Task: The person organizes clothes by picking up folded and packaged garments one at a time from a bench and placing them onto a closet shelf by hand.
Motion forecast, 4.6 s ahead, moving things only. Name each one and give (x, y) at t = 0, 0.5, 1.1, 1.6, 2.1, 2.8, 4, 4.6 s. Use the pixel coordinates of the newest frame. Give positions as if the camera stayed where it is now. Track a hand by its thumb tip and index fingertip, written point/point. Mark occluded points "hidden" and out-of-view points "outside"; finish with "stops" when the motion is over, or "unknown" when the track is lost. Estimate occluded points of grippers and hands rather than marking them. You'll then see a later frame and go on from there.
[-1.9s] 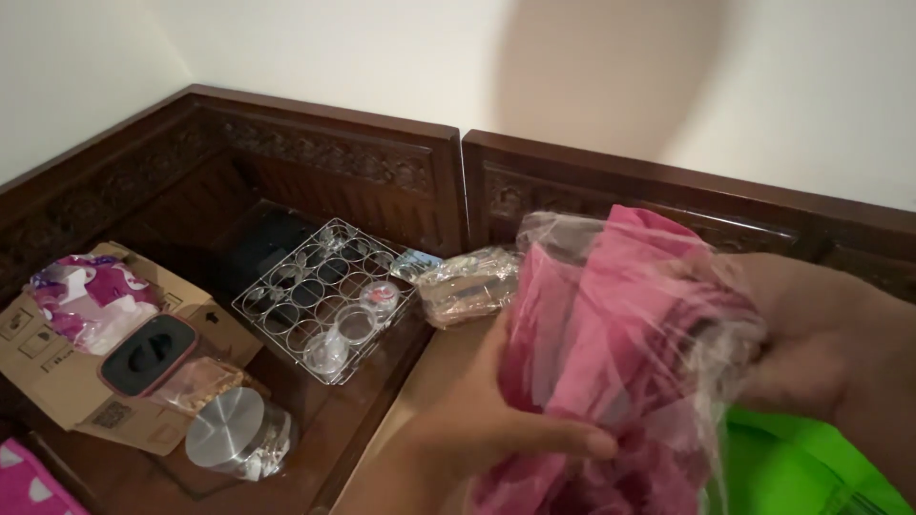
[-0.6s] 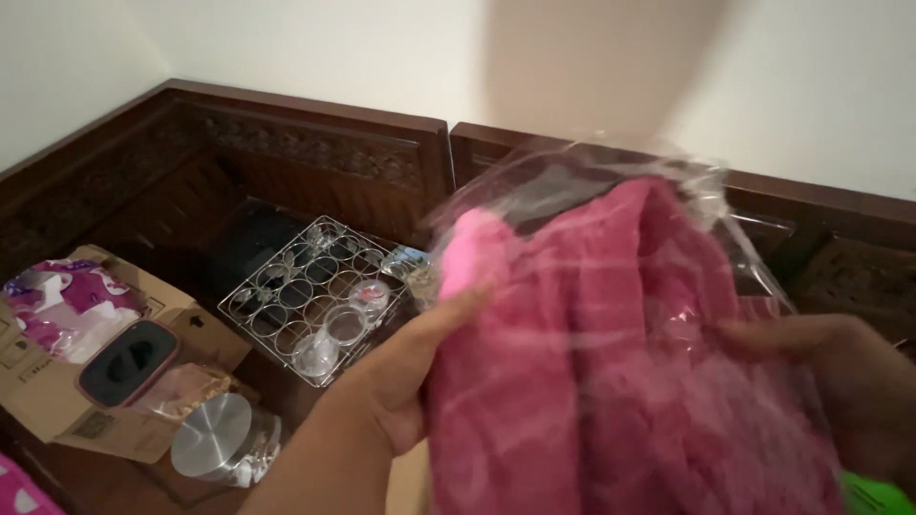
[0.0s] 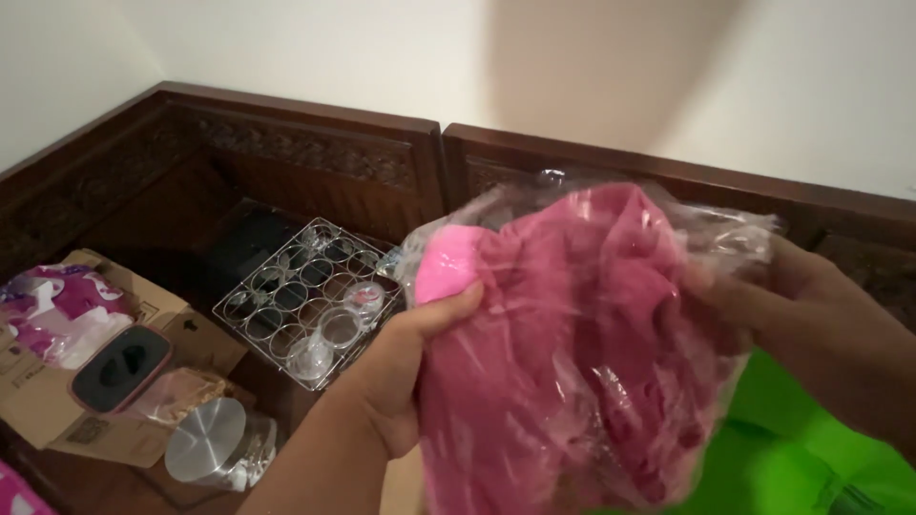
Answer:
pink garment in clear plastic bag: (580, 351) (606, 370) (556, 388) (568, 420) (619, 373) (591, 376) (588, 349) (599, 374)
left hand: (479, 282)/(512, 313) (473, 283)/(505, 311) (483, 319)/(505, 339) (542, 274)/(536, 309) (353, 274)/(381, 323) (468, 333)/(403, 322) (457, 374)/(436, 269) (411, 332)/(384, 242)
right hand: (696, 277)/(683, 277) (727, 240)/(697, 273) (612, 412)/(598, 255) (592, 449)/(588, 408) (688, 345)/(658, 341) (693, 316)/(672, 334) (721, 417)/(720, 218) (759, 369)/(687, 338)

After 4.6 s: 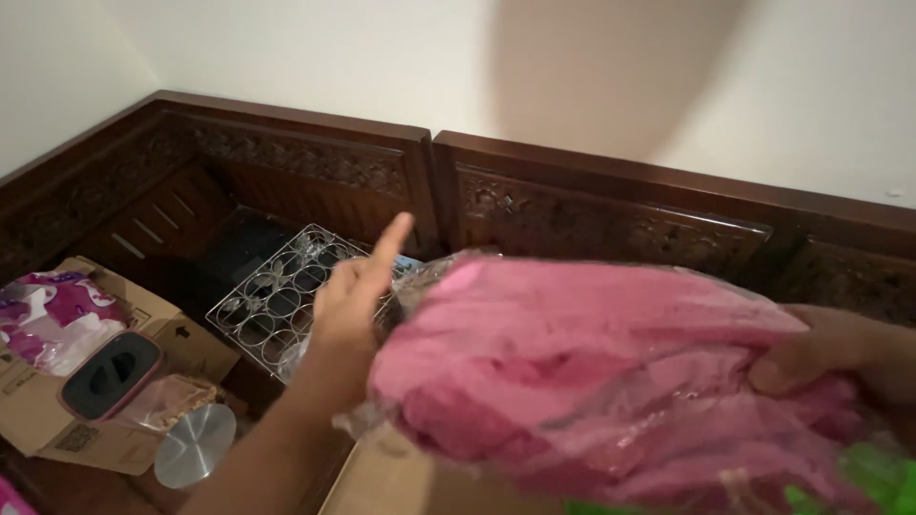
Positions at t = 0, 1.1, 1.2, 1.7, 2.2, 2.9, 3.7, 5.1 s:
pink garment in clear plastic bag: (601, 379) (624, 395) (632, 401) (702, 394) outside hidden hidden hidden
left hand: (414, 336)/(388, 247) (473, 336)/(507, 367) (479, 343)/(508, 367) (529, 340)/(550, 353) outside unknown
right hand: (760, 376)/(688, 344) (788, 449)/(779, 312) (780, 469)/(778, 355) outside outside unknown

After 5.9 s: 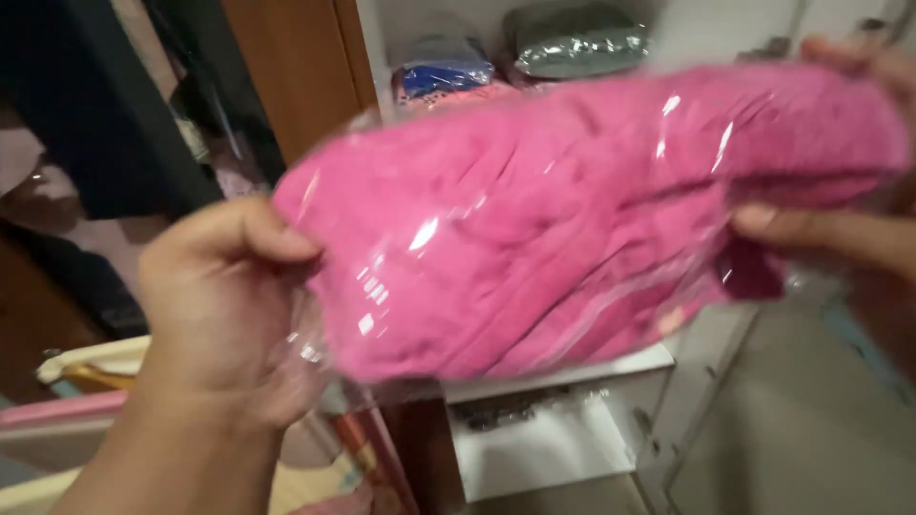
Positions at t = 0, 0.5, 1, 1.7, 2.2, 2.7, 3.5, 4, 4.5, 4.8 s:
pink garment in clear plastic bag: (565, 222) (582, 239) (540, 362) (606, 304) (703, 256) (699, 292) (537, 149) (553, 135) (548, 140) (532, 137)
left hand: (288, 228)/(345, 184) (395, 203)/(399, 163) (427, 275)/(407, 239) (520, 265)/(499, 294) (537, 145)/(514, 183) (588, 161)/(542, 87) (513, 226)/(482, 168) (535, 131)/(490, 155) (563, 195)/(501, 179) (571, 205)/(496, 167)
right hand: (755, 230)/(817, 58) (775, 196)/(771, 87) (637, 312)/(692, 350) (673, 283)/(692, 215) outside (894, 214)/outside (600, 242)/(582, 193) (592, 87)/(618, 50) (558, 124)/(579, 105) (570, 126)/(564, 56)

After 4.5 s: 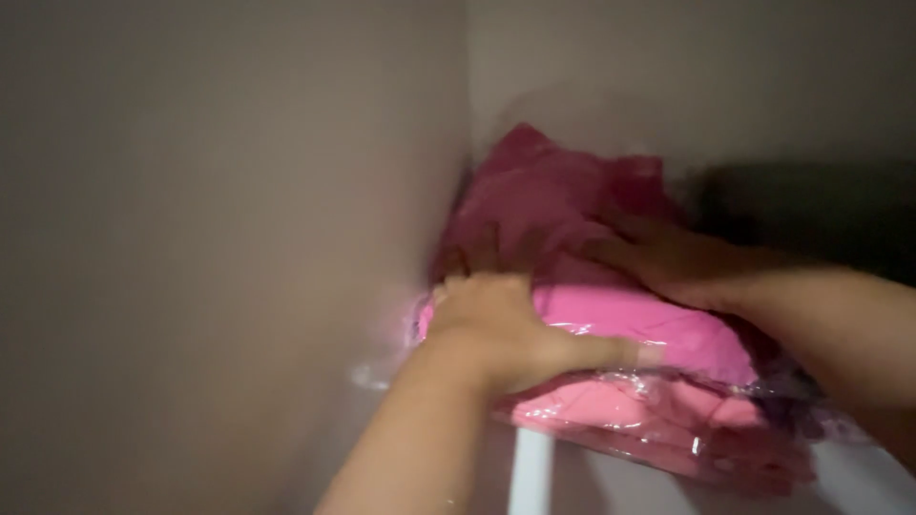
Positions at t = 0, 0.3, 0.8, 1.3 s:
pink garment in clear plastic bag: (572, 265) (562, 267) (481, 249) (481, 249)
left hand: (627, 365)/(516, 306) (637, 378)/(514, 296) (585, 428)/(473, 273) (527, 400)/(465, 279)
right hand: (580, 244)/(589, 215) (600, 253)/(593, 173) (566, 362)/(608, 243) (553, 389)/(566, 274)

